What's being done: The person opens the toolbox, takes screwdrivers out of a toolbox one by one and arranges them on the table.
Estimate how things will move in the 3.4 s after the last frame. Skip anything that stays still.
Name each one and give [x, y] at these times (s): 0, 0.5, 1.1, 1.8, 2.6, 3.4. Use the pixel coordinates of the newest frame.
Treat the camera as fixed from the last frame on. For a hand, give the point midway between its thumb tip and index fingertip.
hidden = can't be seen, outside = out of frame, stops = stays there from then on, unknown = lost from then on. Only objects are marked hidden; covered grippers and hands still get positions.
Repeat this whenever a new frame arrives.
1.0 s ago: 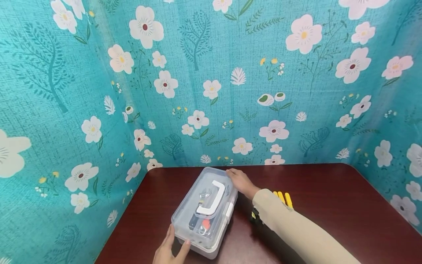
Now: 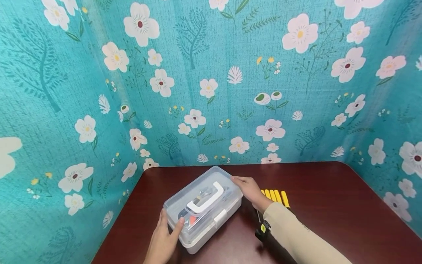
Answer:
translucent plastic toolbox with white handle: [203, 208] [205, 206] [205, 205] [208, 201] [210, 198] hidden
left hand: [175, 214] [174, 206] [174, 207] [176, 199] [181, 188] unknown
right hand: [235, 178] [240, 183] [235, 175] [241, 178] [247, 183] unknown

